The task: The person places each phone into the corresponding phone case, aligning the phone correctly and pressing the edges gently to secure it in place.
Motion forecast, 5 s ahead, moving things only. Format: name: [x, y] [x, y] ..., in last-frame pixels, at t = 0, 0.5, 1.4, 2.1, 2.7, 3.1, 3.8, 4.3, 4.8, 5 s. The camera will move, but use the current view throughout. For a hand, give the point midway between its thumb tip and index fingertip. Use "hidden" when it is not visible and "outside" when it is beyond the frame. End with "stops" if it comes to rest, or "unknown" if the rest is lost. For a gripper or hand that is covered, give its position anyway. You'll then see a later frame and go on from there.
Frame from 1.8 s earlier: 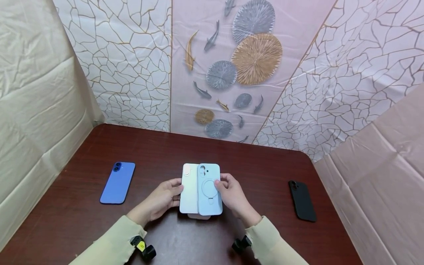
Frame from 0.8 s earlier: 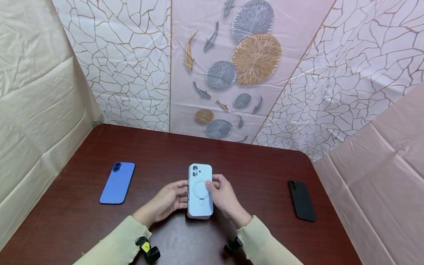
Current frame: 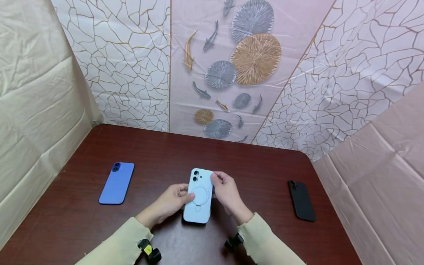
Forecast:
light blue phone case with ring: [199, 195] [199, 197] [199, 198] [195, 202] [194, 202] [193, 203] [199, 194] [199, 195] [203, 191] [204, 191]
left hand: [200, 191] [201, 193] [201, 188] [195, 177] [193, 177] [192, 178] [199, 185] [200, 186] [203, 194] [203, 195]
right hand: [215, 173] [215, 174] [214, 177] [209, 179] [208, 179] [206, 179] [213, 172] [214, 174] [219, 170] [220, 170]

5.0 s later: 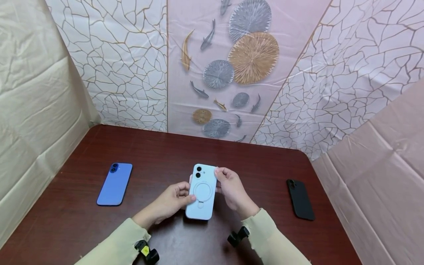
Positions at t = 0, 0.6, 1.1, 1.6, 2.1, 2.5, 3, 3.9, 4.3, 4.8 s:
light blue phone case with ring: [202, 191] [200, 190] [198, 186] [195, 181] [195, 182] [197, 178] [200, 174] [197, 177] stops
left hand: [201, 195] [199, 194] [197, 190] [195, 185] [195, 185] [196, 187] [198, 189] [196, 182] stops
right hand: [218, 170] [215, 168] [212, 175] [208, 183] [208, 187] [210, 183] [212, 180] [210, 182] [206, 189] [206, 188]

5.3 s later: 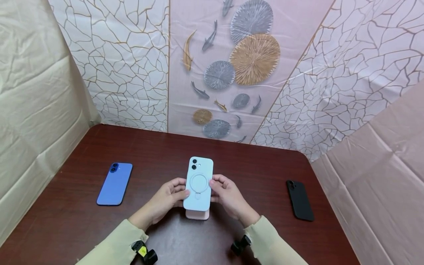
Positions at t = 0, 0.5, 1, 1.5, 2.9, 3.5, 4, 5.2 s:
light blue phone case with ring: [199, 183] [198, 188] [207, 189] [224, 193] [231, 198] stops
left hand: [196, 187] [197, 183] [205, 185] [222, 194] [230, 203] stops
right hand: [212, 180] [212, 184] [220, 184] [237, 188] [242, 193] stops

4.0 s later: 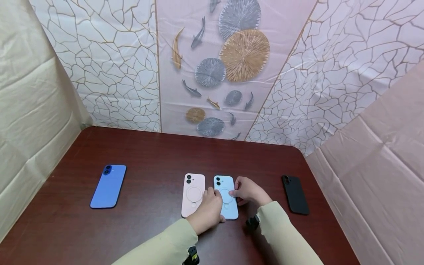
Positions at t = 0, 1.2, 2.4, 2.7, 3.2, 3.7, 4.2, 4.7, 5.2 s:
left hand: [225, 204] [225, 203] [130, 168] [118, 174] [114, 183] [115, 183] [116, 184] [115, 184] [115, 180]
right hand: [237, 191] [236, 191] [289, 181] [296, 184] [299, 190] [298, 191] [297, 190] stops

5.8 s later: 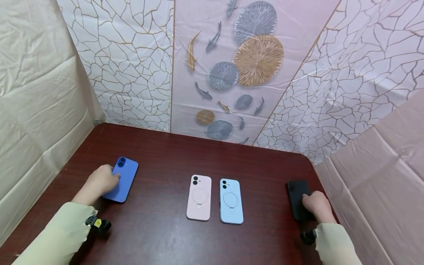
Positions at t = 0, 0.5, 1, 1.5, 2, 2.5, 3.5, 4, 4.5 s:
blue phone: [122, 180] [125, 180] [142, 184] [154, 186] [164, 184] [176, 187] [175, 189] [173, 189] hidden
black phone case: [300, 199] [296, 197] [267, 186] [241, 182] [220, 178] [204, 181] [190, 188] [185, 188] [185, 194]
left hand: [122, 172] [127, 173] [146, 176] [156, 179] [163, 178] [175, 180] [182, 180] [182, 178] [186, 185]
right hand: [310, 194] [305, 188] [276, 180] [250, 176] [230, 172] [213, 175] [202, 180] [198, 179] [201, 175]

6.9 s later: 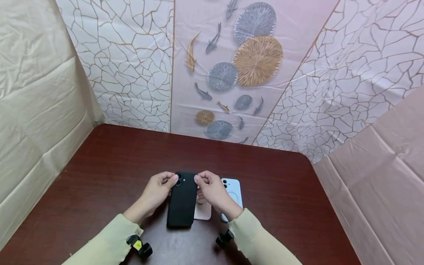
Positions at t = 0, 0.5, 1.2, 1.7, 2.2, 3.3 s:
black phone case: [183, 199] [183, 199] [184, 196] [187, 190] [187, 190] [181, 179]
left hand: [183, 177] [185, 180] [186, 184] [187, 191] [185, 192] [182, 181]
right hand: [198, 178] [200, 176] [201, 176] [205, 171] [204, 170] [195, 180]

